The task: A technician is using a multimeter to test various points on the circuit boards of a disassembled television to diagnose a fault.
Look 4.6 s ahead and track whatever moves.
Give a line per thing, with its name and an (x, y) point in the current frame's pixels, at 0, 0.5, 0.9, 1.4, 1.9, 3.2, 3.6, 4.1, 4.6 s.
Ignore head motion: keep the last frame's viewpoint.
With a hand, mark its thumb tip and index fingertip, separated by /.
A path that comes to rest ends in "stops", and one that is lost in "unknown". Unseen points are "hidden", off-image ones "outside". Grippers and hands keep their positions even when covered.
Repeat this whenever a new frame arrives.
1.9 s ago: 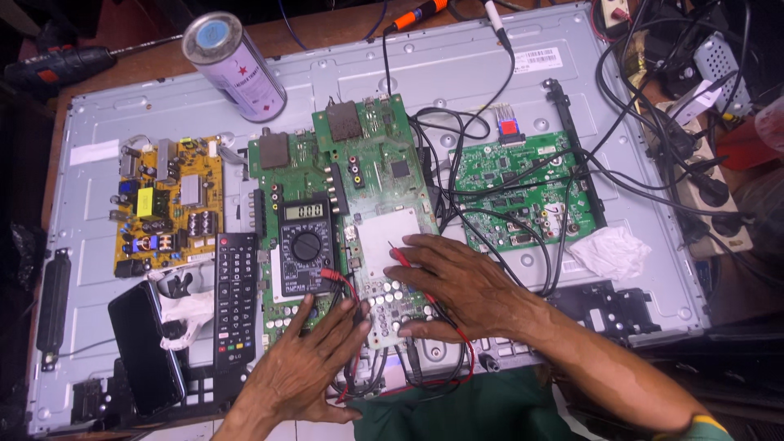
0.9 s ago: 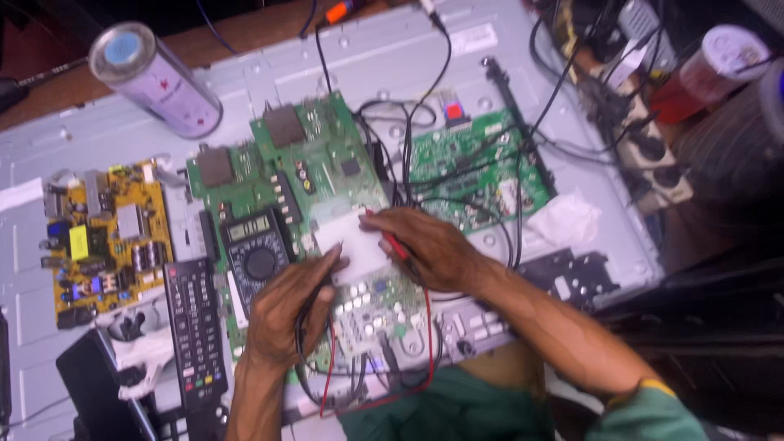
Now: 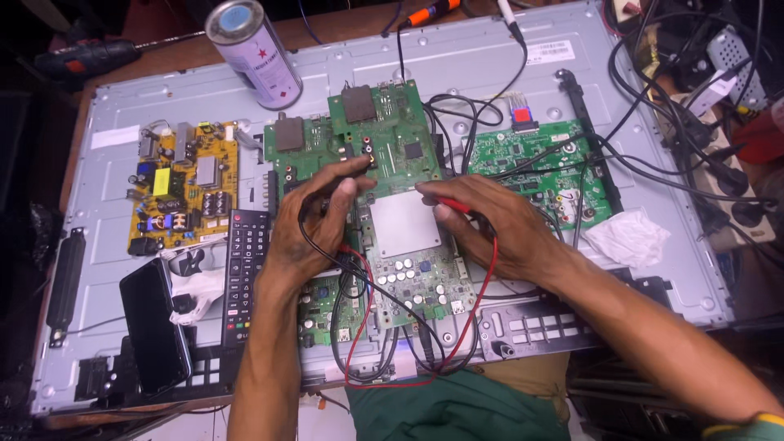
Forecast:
red multimeter probe: (456, 206) (469, 198) (449, 225) (450, 200) (460, 189) (466, 221) (487, 197) (479, 204) (468, 204)
black multimeter probe: (321, 196) (314, 194) (357, 209) (353, 201) (355, 192) (362, 225) (288, 200) (270, 195) (280, 200)
long green circuit board with white square plate: (394, 206) (394, 206) (394, 206) (396, 207) (403, 192) stops
left hand: (351, 187)/(369, 161) (339, 195)/(362, 183) (367, 214)/(383, 198) (360, 201)/(373, 188) (360, 188)/(375, 174) (377, 231)/(394, 219) (267, 218)/(292, 187) (279, 189)/(301, 171) (291, 188)/(299, 179)
right hand: (440, 211)/(420, 189) (451, 206)/(433, 205) (441, 238)/(421, 223) (440, 250)/(425, 188) (445, 229)/(434, 164) (452, 231)/(434, 219) (475, 205)/(458, 196) (468, 206)/(448, 195) (458, 208)/(440, 199)

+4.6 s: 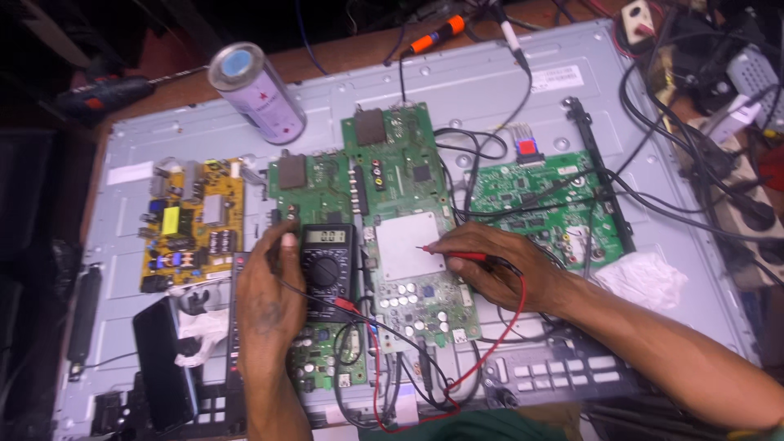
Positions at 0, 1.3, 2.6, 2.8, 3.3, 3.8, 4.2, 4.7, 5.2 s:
red multimeter probe: (463, 256) (461, 259) (494, 253) (493, 251) (482, 247) (475, 265) stops
black multimeter probe: (277, 249) (301, 255) (373, 261) (368, 259) (348, 267) (339, 280) (335, 260) (330, 257) (339, 258)
left hand: (287, 238)/(297, 225) (321, 248)/(302, 243) (390, 273)/(397, 252) (382, 268)/(390, 252) (369, 271)/(376, 269) (355, 288)/(368, 288) (353, 265)/(362, 262) (351, 265)/(357, 262) (364, 267)/(365, 265)
right hand: (453, 260)/(435, 250) (453, 269)/(428, 256) (480, 257)/(464, 254) (478, 256)/(464, 255) (473, 258)/(451, 244) (463, 273)/(445, 267) (462, 266)/(445, 266) (463, 264)/(446, 262) (463, 264)/(440, 258)

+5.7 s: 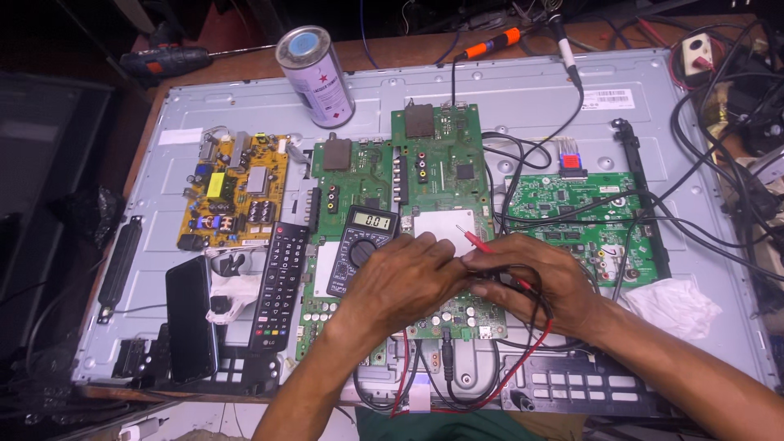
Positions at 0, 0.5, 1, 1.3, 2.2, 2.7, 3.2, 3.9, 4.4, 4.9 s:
red multimeter probe: (485, 249) (476, 228) (325, 248) (285, 251) (302, 247) (403, 267) (474, 261) (400, 265) (345, 262) (361, 249)
black multimeter probe: (478, 273) (472, 252) (331, 272) (290, 273) (307, 268) (388, 261) (466, 255) (388, 260) (333, 255) (350, 243)
black smartphone: (191, 318) (191, 318) (191, 318) (189, 311) (149, 296) (329, 256) (393, 240) (229, 295) (193, 314) (183, 294)
left hand: (466, 276)/(449, 273) (386, 246)/(364, 219) (222, 283)/(192, 266) (191, 305)/(156, 288) (112, 280)/(62, 250) (291, 213)/(270, 167) (377, 197)/(354, 145) (174, 245)/(169, 213) (135, 271)/(133, 249) (161, 267)/(141, 244)
right hand: (479, 286)/(469, 256) (465, 260)/(455, 245) (325, 279)/(316, 271) (290, 284)/(283, 271) (302, 280)/(294, 265) (382, 267)/(364, 232) (443, 262)/(438, 217) (378, 262)/(359, 233) (329, 263)/(301, 231) (343, 249)/(327, 217)

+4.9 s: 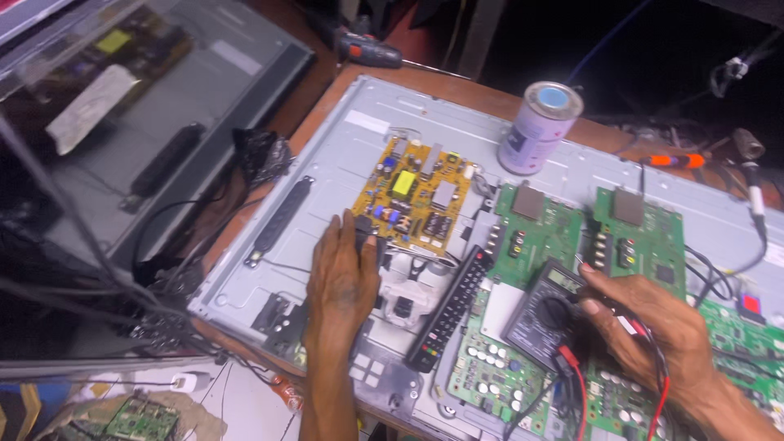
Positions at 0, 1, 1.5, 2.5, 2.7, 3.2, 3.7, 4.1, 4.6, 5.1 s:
red multimeter probe: (625, 318) outside outside outside (782, 391) (777, 398) (776, 395) (775, 397) (776, 398) outside
black multimeter probe: (608, 306) outside (737, 355) (666, 333) (661, 335) (649, 332) (656, 335) (665, 332) (667, 330) (690, 338)
black smartphone: (356, 272) (468, 287) stops
left hand: (368, 241)/(347, 210) outside (766, 376)/(737, 365) (680, 341)/(678, 342) (676, 342)/(669, 341) (662, 339)/(671, 332) (668, 341)/(682, 333) (676, 338)/(690, 321) (676, 340)/(694, 319) (698, 351)/(717, 334)
right hand: (588, 307)/(590, 271) outside outside (774, 390)/(746, 374) (770, 386)/(743, 371) (759, 390)/(749, 376) (758, 388)/(748, 373) (757, 389)/(745, 372) (755, 390)/(746, 373) (764, 386)/(759, 366)

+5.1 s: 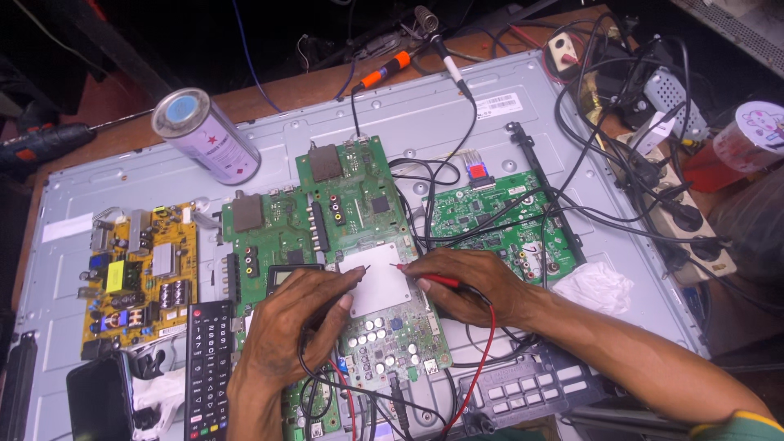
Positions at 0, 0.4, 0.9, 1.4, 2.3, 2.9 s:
red multimeter probe: (435, 278) (439, 274) (450, 283) (430, 298) (480, 308) (392, 285)
black multimeter probe: (336, 295) (325, 310) (332, 327) (335, 321) (283, 281) (289, 276)
left hand: (348, 302)/(360, 273) (337, 309)/(348, 302) (342, 323)/(352, 324) (350, 323)/(359, 322) (302, 287)/(316, 278) (306, 281)/(315, 275)
right hand: (423, 286)/(409, 273) (427, 281)/(415, 267) (433, 287)/(420, 285) (416, 309)/(404, 299) (462, 316)/(444, 305) (384, 292)/(374, 288)

